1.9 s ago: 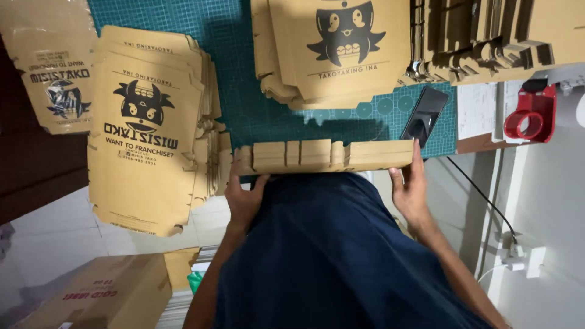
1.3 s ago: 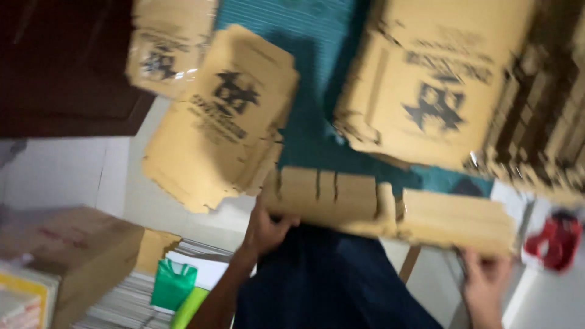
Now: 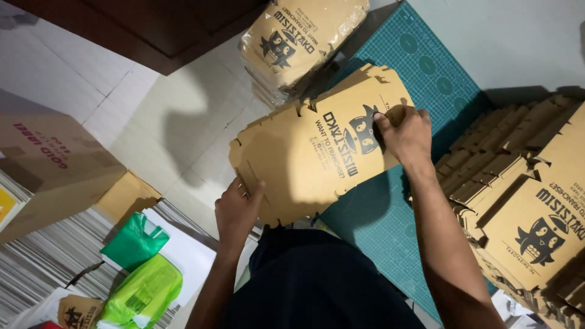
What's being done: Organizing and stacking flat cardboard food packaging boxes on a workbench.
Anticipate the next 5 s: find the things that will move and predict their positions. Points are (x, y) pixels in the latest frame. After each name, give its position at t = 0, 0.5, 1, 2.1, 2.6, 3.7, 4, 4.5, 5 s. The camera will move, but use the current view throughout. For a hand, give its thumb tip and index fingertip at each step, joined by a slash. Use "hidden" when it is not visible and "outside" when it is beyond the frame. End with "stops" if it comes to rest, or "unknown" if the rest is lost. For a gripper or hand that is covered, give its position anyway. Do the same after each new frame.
bundle of flat printed kraft box blanks: (318, 154) (315, 158) (308, 205) outside outside outside outside outside outside
left hand: (267, 177)/(241, 176) (244, 175)/(234, 182) (218, 222)/(212, 221) (363, 263)/(359, 235) outside outside outside outside outside
right hand: (373, 116)/(399, 111) (387, 114)/(385, 121) (417, 177)/(407, 165) outside outside outside outside outside outside

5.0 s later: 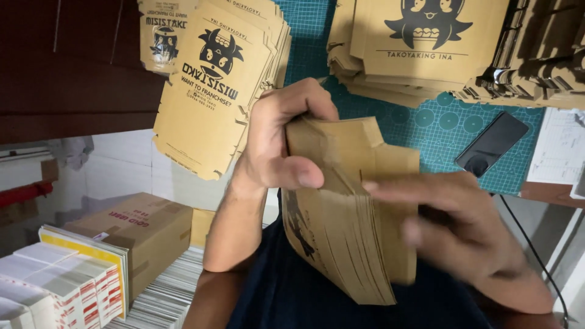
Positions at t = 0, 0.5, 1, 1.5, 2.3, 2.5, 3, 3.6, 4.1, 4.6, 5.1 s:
left hand: (319, 172)/(326, 130) (320, 177)/(329, 132) (326, 165)/(350, 109) (326, 164)/(356, 103) (328, 158)/(357, 99) (330, 160)/(357, 99) (331, 159)/(358, 97) (337, 156)/(358, 97) (343, 157)/(363, 98) (344, 157)/(362, 98) (350, 159)/(367, 97)
right hand: (404, 228)/(370, 191) (399, 278)/(386, 192) (402, 220)/(380, 216) (396, 274)/(399, 217) (389, 276)/(396, 218) (389, 275)/(393, 218) (399, 228)/(433, 182) (385, 272)/(385, 227) (385, 284)/(398, 226) (385, 271)/(396, 224) (393, 235)/(376, 225)

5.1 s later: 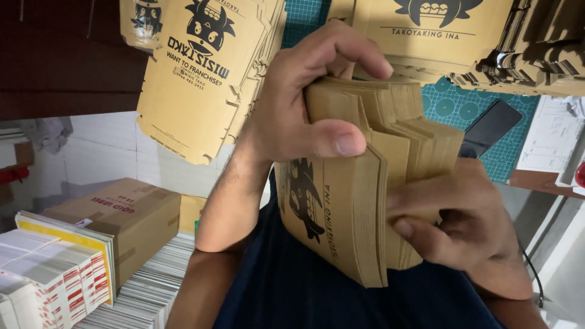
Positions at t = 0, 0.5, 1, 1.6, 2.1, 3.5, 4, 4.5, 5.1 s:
bundle of flat printed kraft box blanks: (361, 181) (359, 181) (360, 180) (363, 176) (365, 179) (362, 173) (363, 175) (351, 186) (306, 174)
left hand: (362, 139)/(381, 71) (357, 139)/(375, 75) (357, 135)/(377, 73) (366, 133)/(378, 72) (367, 136)/(380, 72) (364, 129)/(376, 66) (367, 134)/(378, 72) (276, 146)/(361, 106) (85, 195)/(123, 192)
right hand: (400, 221)/(382, 212) (386, 263)/(399, 210) (387, 255)/(404, 208) (381, 264)/(396, 211) (384, 261)/(399, 214) (380, 257)/(396, 208) (386, 252)/(402, 212) (373, 235)/(412, 186) (329, 213)/(331, 194)

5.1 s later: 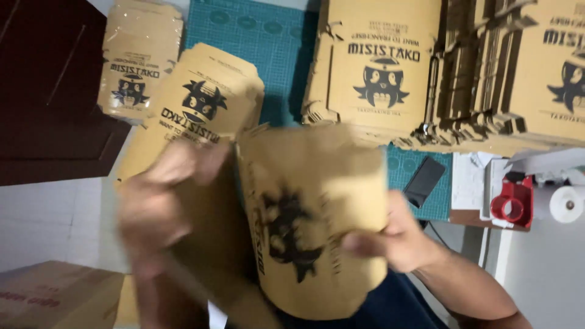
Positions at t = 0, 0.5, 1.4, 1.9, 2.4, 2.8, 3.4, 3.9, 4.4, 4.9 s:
bundle of flat printed kraft box blanks: (313, 219) (508, 26) (391, 53) stops
bundle of flat printed kraft box blanks: (208, 251) (155, 228) (106, 197) (194, 146) (170, 148) (174, 147) (174, 146) (199, 189) (267, 217) (358, 259)
left hand: (170, 235)/(179, 238) (73, 225)/(97, 232) (120, 192)/(88, 203) (104, 183)/(74, 200) (137, 189)/(136, 205) (150, 192)/(138, 207) (138, 188)/(133, 191) (120, 235)/(107, 213) (180, 238)/(190, 222) (286, 233)/(269, 166)
right hand: (350, 243)/(346, 228) (550, 129)/(530, 110) (202, 250)/(216, 164) (220, 84)/(230, 72) (196, 92)/(216, 64) (199, 90)/(220, 75) (209, 76)/(227, 74) (286, 128)/(269, 120) (346, 196)/(319, 184) (397, 304)/(341, 245)

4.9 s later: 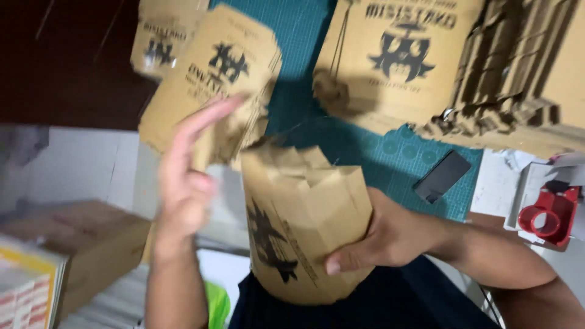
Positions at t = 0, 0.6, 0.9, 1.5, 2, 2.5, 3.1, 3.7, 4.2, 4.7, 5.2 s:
bundle of flat printed kraft box blanks: (306, 224) (335, 242) (347, 227) (348, 201) (347, 189) (346, 183) (351, 175) (356, 184) (364, 195) (362, 196) (355, 183)
left hand: (224, 181)/(230, 118) (309, 211)/(295, 167) (313, 192)/(310, 153) (307, 163)/(313, 132) (305, 154)/(307, 124) (305, 150)/(312, 118) (309, 141)/(349, 85) (318, 148)/(354, 95) (329, 169)/(359, 103) (325, 169)/(358, 104) (319, 151)/(356, 94)
right hand: (332, 273)/(296, 209) (391, 285)/(347, 221) (410, 267)/(355, 206) (414, 241)/(357, 180) (395, 199)/(398, 160) (387, 267)/(380, 190) (397, 241)/(377, 202) (396, 262)/(397, 213) (409, 225)/(417, 209) (401, 280)/(403, 232) (396, 237)/(394, 235)

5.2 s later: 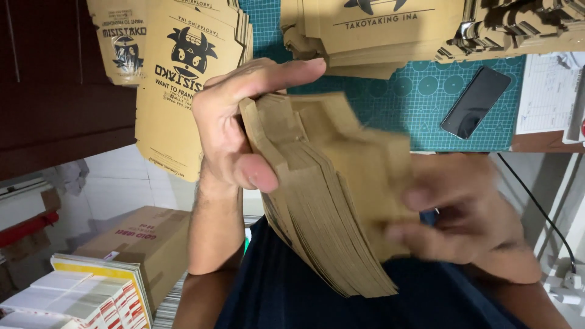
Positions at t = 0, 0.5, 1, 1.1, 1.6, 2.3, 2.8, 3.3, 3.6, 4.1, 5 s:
bundle of flat printed kraft box blanks: (329, 192) (335, 183) (338, 182) (339, 182) (337, 182) (337, 183) (337, 185) (338, 185) (335, 186) (339, 183) (338, 181)
left hand: (257, 184)/(309, 67) (265, 175)/(311, 62) (265, 174)/(314, 61) (265, 173)/(314, 60) (267, 174)/(312, 58) (272, 177)/(311, 62) (279, 177)/(317, 61) (274, 181)/(313, 64) (275, 181)/(310, 65) (281, 175)/(314, 57) (283, 172)/(313, 55)
right hand: (396, 245)/(396, 235) (393, 276)/(392, 216) (396, 272)/(396, 215) (399, 271)/(398, 215) (396, 214)/(403, 194) (393, 278)/(392, 220) (398, 292)/(392, 223) (388, 274)/(392, 219) (390, 252)/(400, 211) (385, 280)/(387, 224) (382, 279)/(382, 223)

